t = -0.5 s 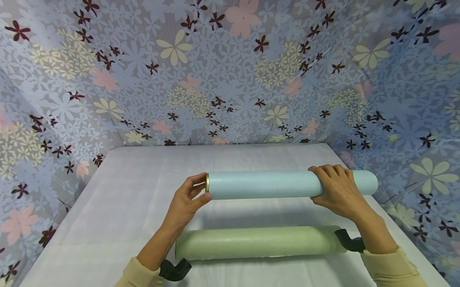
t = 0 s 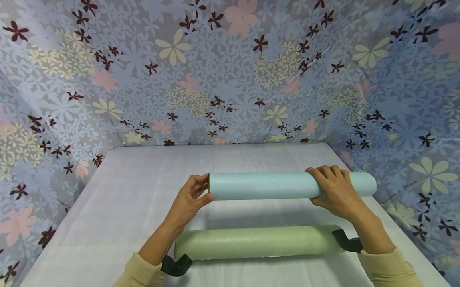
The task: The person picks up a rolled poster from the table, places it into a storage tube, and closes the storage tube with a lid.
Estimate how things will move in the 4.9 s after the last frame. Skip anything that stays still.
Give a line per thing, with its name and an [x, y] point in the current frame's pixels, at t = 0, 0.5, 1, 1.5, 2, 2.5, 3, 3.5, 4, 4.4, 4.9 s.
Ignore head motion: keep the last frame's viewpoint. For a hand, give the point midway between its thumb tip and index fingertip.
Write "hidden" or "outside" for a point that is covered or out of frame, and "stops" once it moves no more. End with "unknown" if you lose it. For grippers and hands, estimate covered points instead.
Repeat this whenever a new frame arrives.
light blue storage tube: [292, 185] [291, 182] [290, 181] [287, 183] [285, 182] [280, 182] [269, 180] [261, 185] [256, 190] [253, 193] [253, 194]
left hand: [218, 187] [216, 180] [209, 180] [209, 173] [224, 180] [222, 184] [215, 184] [213, 186] [210, 191] stops
right hand: [313, 184] [313, 181] [313, 181] [310, 182] [307, 181] [302, 181] [290, 180] [281, 185] [276, 190] stops

